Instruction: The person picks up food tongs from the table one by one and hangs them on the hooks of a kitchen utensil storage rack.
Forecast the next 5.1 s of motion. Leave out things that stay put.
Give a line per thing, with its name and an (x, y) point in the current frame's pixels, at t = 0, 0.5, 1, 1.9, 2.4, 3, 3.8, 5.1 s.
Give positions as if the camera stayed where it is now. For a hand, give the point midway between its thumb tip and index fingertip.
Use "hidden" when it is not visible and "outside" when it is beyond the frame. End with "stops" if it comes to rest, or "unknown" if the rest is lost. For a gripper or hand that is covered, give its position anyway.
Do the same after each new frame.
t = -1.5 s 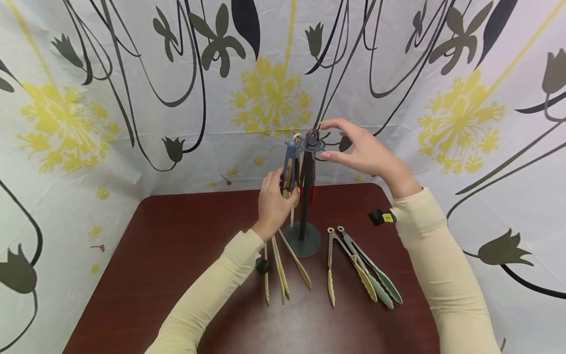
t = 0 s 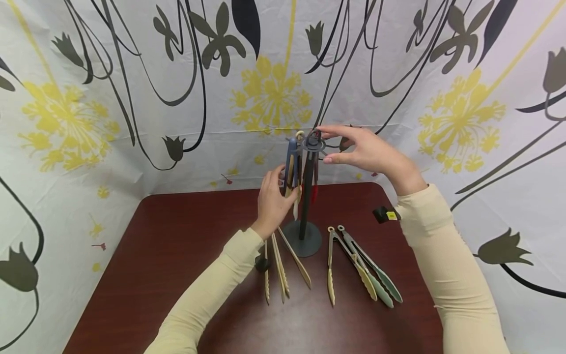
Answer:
beige plastic tongs: (273, 261) (273, 261) (273, 261) (273, 261) (272, 259) (270, 259) (263, 259) (259, 248)
left hand: (296, 176) (287, 187) (274, 218) (271, 241) (271, 243) (269, 243) (261, 244) (266, 229)

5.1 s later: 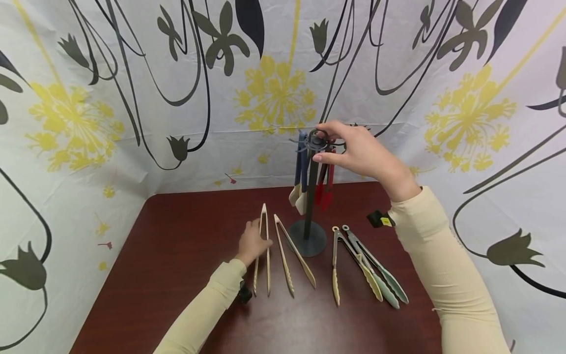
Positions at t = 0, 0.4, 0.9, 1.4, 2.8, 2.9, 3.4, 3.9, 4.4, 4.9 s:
beige plastic tongs: (264, 248) (261, 231) (262, 202) (273, 181) (288, 177) (288, 177) (292, 177) stops
left hand: (270, 229) (266, 214) (268, 189) (279, 171) (295, 170) (296, 170) (300, 171) (301, 170) (300, 172) (300, 175)

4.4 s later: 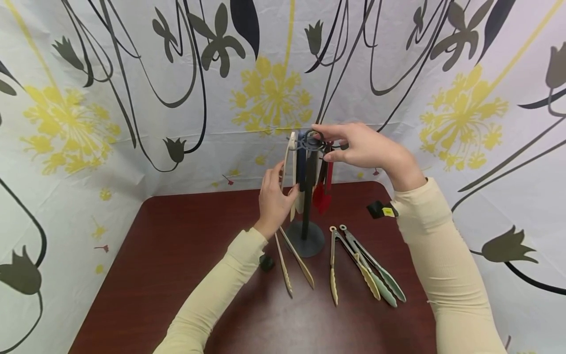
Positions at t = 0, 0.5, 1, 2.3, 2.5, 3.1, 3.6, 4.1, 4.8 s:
beige plastic tongs: (291, 256) (291, 256) (291, 256) (289, 254) (288, 254) (274, 257) stops
left hand: (296, 172) (296, 176) (291, 183) (285, 249) (285, 250) (275, 250) (282, 248) stops

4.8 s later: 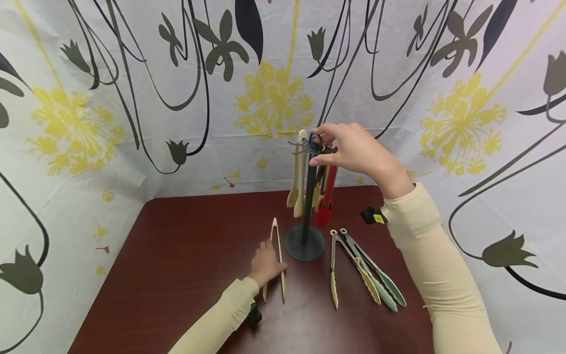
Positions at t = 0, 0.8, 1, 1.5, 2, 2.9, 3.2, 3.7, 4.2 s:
beige plastic tongs: (275, 259) (272, 228) (271, 211) (273, 182) (280, 175) (290, 177) stops
left hand: (282, 251) (277, 223) (276, 209) (279, 184) (286, 179) (293, 183) stops

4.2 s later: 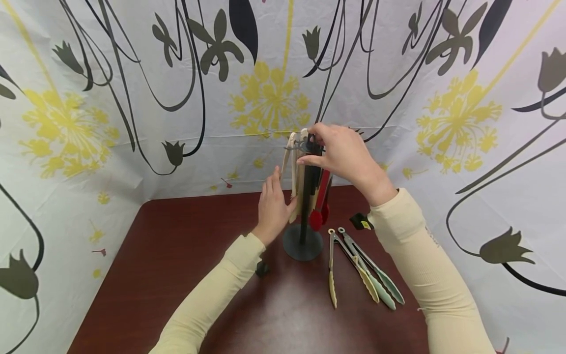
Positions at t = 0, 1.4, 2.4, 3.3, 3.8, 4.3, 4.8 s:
beige plastic tongs: (288, 177) (311, 190) stops
left hand: (294, 182) (320, 133) (324, 138) (325, 142) (326, 146) stops
right hand: (309, 150) (319, 146) (370, 202) (366, 248) (366, 253) stops

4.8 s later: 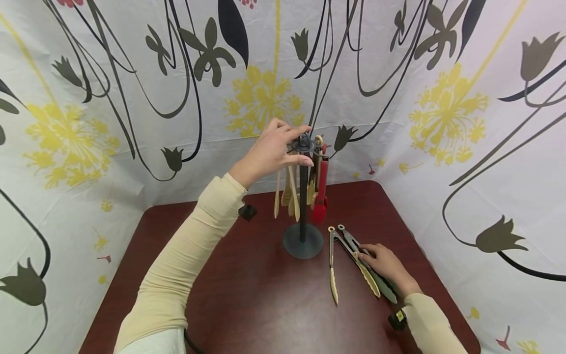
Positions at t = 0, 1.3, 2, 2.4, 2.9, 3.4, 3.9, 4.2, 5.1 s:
green-tipped metal tongs: (369, 265) (369, 264) (368, 265) (369, 264) (369, 263) (367, 261) (367, 261) (368, 260) (372, 251)
right hand: (364, 252) (364, 250) (364, 251) (365, 252) (364, 252) (361, 249) (363, 248) (369, 246) (373, 240)

